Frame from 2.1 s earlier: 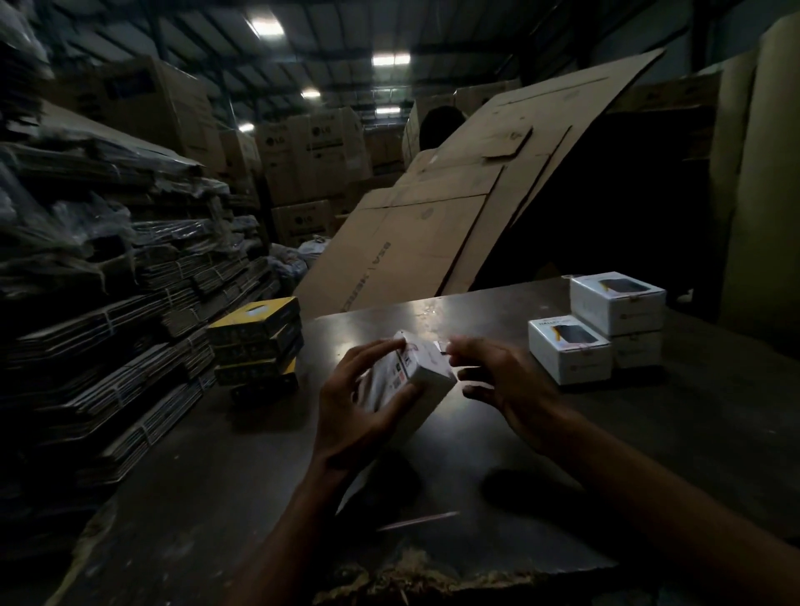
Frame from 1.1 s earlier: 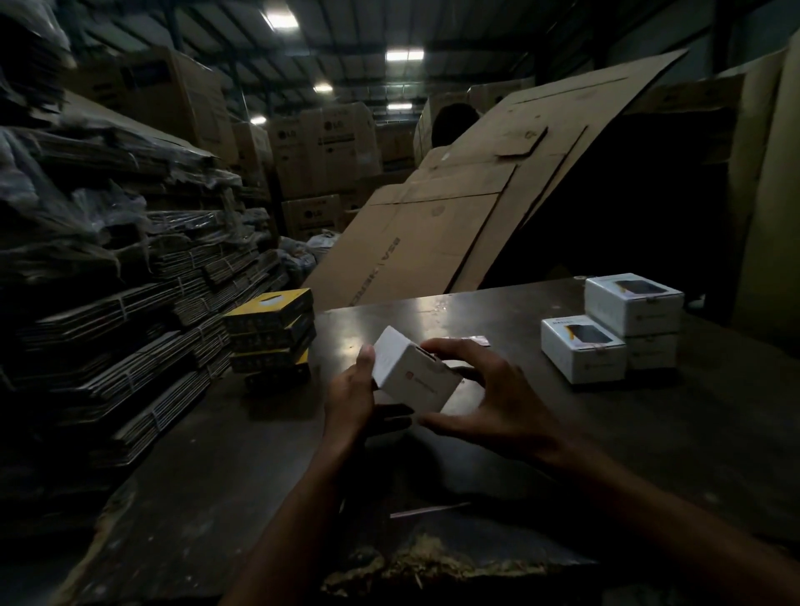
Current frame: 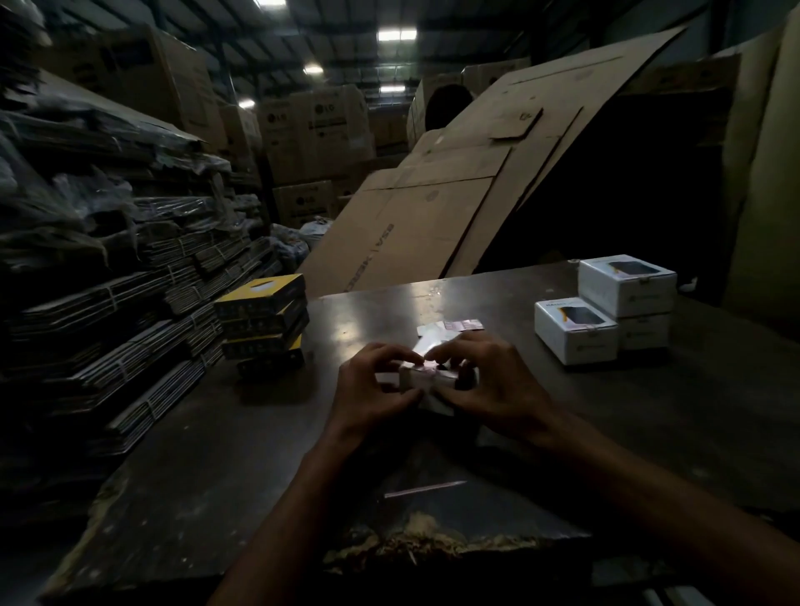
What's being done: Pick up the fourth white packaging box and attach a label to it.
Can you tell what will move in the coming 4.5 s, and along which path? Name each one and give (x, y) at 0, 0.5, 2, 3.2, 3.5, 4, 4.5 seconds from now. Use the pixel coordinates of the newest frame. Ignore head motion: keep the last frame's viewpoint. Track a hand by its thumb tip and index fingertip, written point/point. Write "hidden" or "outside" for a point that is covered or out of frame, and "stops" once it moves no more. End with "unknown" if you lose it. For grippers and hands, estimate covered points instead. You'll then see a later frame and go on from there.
white packaging box: (431, 371) (421, 373) (407, 378) (407, 375) stops
left hand: (423, 391)/(420, 361) (435, 394)/(423, 374) (446, 403)/(400, 350) (440, 400)/(400, 340) (441, 401)/(400, 336) (440, 402)/(412, 333) (436, 402)/(409, 334)
right hand: (433, 388)/(427, 365) (442, 389)/(429, 370) (438, 377)/(441, 374) (439, 363)/(444, 365) (442, 356)/(446, 360) (459, 355)/(455, 365) (446, 360)/(448, 373)

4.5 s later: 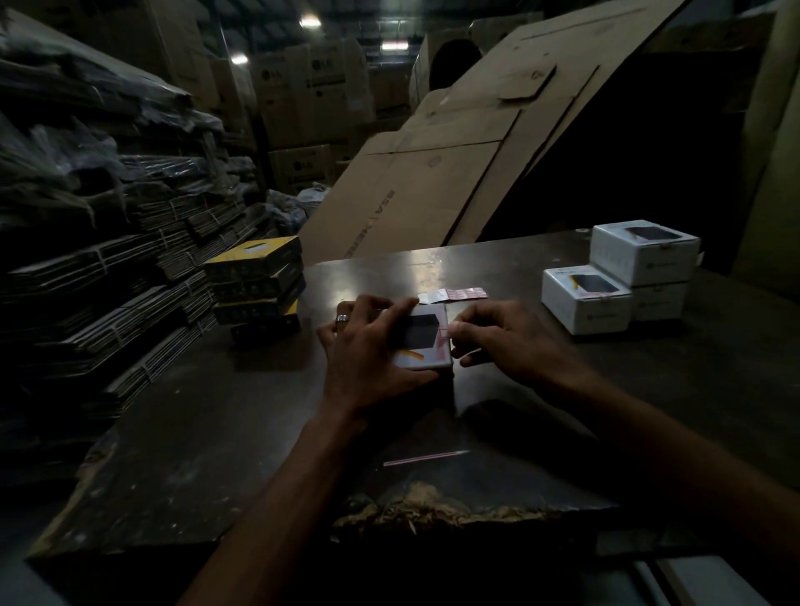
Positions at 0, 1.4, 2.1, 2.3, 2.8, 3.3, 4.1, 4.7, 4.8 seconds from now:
white packaging box: (415, 341) (417, 341) (418, 339) (418, 338) (418, 339) (417, 340) (420, 342) (433, 298) (436, 296)
left hand: (440, 369)/(412, 298) (443, 367)/(418, 296) (446, 366)/(419, 299) (444, 367)/(419, 298) (444, 367)/(418, 297) (446, 365)/(418, 298) (461, 373)/(424, 299) (447, 347)/(368, 263) (445, 347)/(366, 266)
right hand: (451, 326)/(453, 339) (445, 327)/(452, 338) (447, 332)/(450, 335) (447, 315)/(447, 334) (447, 325)/(451, 333) (445, 326)/(444, 338) (457, 300)/(455, 315) (464, 304)/(474, 292) (465, 298)/(476, 289)

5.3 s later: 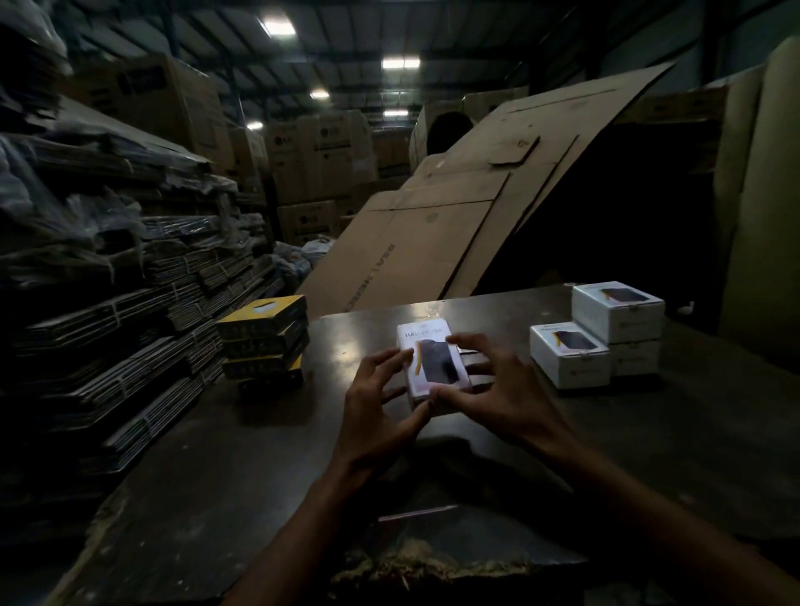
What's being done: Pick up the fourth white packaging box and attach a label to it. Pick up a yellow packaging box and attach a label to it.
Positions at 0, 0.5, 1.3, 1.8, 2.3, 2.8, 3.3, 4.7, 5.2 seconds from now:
white packaging box: (432, 362) (500, 332) (559, 325) (563, 324) (563, 321) (571, 318) stops
yellow packaging box: (262, 317) (262, 317) (262, 317) (262, 317) (262, 317) (262, 317) (262, 317) (262, 322) (288, 347)
yellow packaging box: (265, 344) (265, 344) (265, 344) (265, 344) (265, 344) (265, 344) (265, 344) (264, 347) (232, 344)
left hand: (439, 402)/(413, 348) (505, 361)/(485, 317) (573, 338)/(559, 303) (571, 340)/(559, 303) (563, 335)/(549, 298) (438, 371)/(436, 348) (276, 369)/(276, 347) (236, 351)/(232, 323) (239, 364)/(244, 364)
right hand: (430, 393)/(446, 340) (532, 361)/(520, 325) (602, 339)/(592, 315) (603, 335)/(594, 315) (592, 339)/(585, 302) (479, 376)/(468, 340) (323, 388)/(324, 347) (277, 319)/(284, 313) (284, 363)/(293, 369)

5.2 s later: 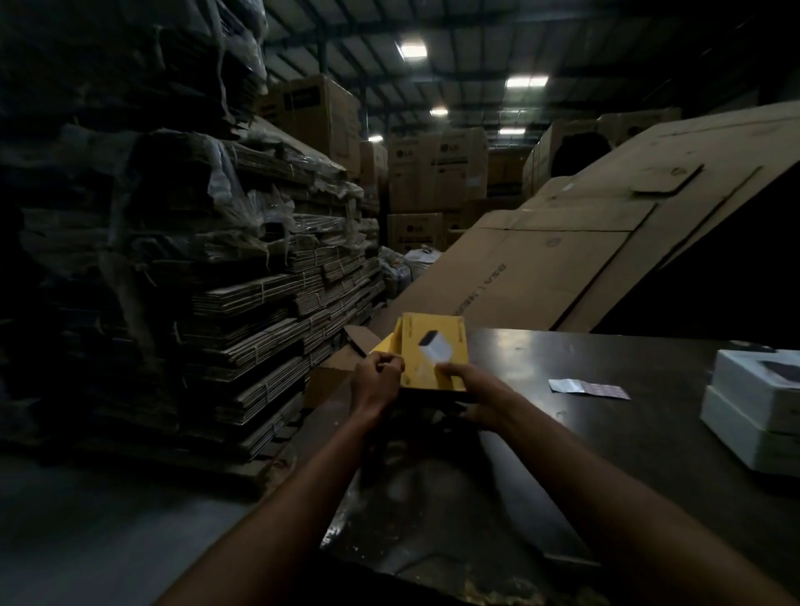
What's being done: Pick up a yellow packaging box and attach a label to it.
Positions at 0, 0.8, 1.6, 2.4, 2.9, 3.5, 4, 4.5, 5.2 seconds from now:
yellow packaging box: (434, 354) (443, 380) (598, 398) (594, 444) stops
yellow packaging box: (391, 342) (404, 347) (427, 375) stops
left hand: (396, 362)/(399, 363) (425, 386)/(407, 368) (579, 362)/(597, 395) (580, 418)/(581, 391) (582, 416)/(584, 387) (571, 393)/(576, 382) (578, 388)/(583, 374) (571, 384)/(577, 374) (587, 387)/(576, 377)
right hand: (436, 369)/(441, 376) (467, 396)/(469, 390) (615, 432)/(619, 382) (625, 406)/(628, 364) (630, 407)/(606, 379) (606, 389)/(600, 383) (608, 382)/(600, 379) (614, 375)/(603, 372) (604, 367)/(598, 371)

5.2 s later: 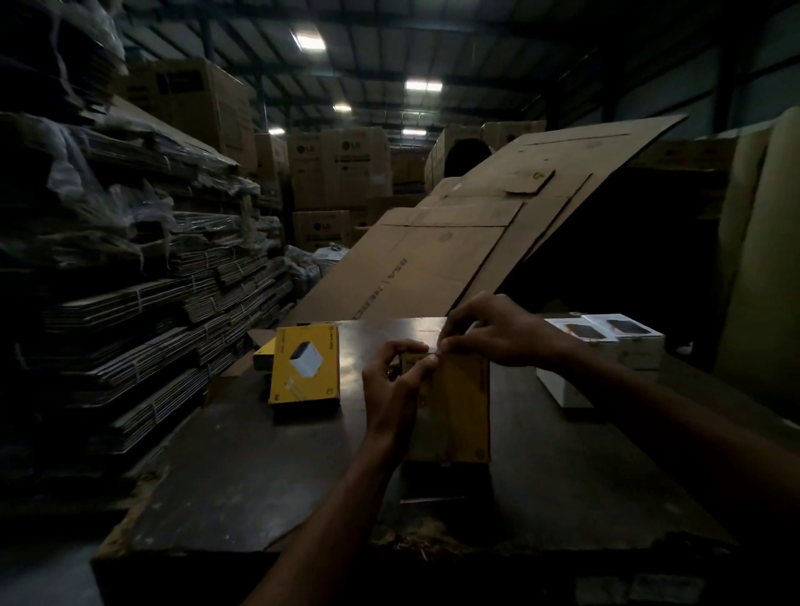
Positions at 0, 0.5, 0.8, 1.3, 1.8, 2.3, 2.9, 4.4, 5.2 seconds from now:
right hand: (441, 339)/(439, 343) (443, 336)/(438, 337) (445, 318)/(438, 319) (456, 340)/(449, 340) (458, 337)/(451, 337) (449, 342)/(442, 341) (444, 334)/(439, 335) (438, 345)/(449, 350) (448, 350)/(441, 331)

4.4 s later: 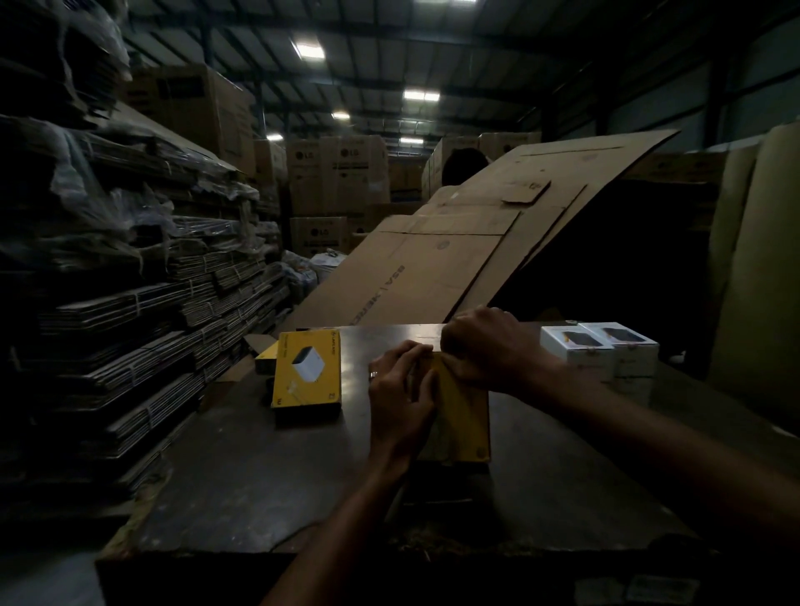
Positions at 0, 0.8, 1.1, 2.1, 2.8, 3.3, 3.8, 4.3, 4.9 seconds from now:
yellow packaging box: (448, 409) (448, 410) (448, 409) (449, 407) (446, 404) (427, 400) (439, 394) (425, 389) (432, 411)
left hand: (430, 372)/(425, 346) (429, 377)/(426, 350) (428, 374)/(422, 348) (429, 377)/(424, 347) (429, 376)/(421, 346) (396, 380)/(380, 360) (428, 400)/(387, 356) (423, 388)/(429, 340) (412, 401)/(410, 349)
right hand: (441, 350)/(451, 355) (450, 356)/(443, 336) (455, 358)/(455, 349) (453, 359)/(441, 340) (463, 386)/(478, 345) (450, 430)/(454, 389) (459, 381)/(477, 320) (441, 395)/(446, 358) (444, 382)/(440, 345)

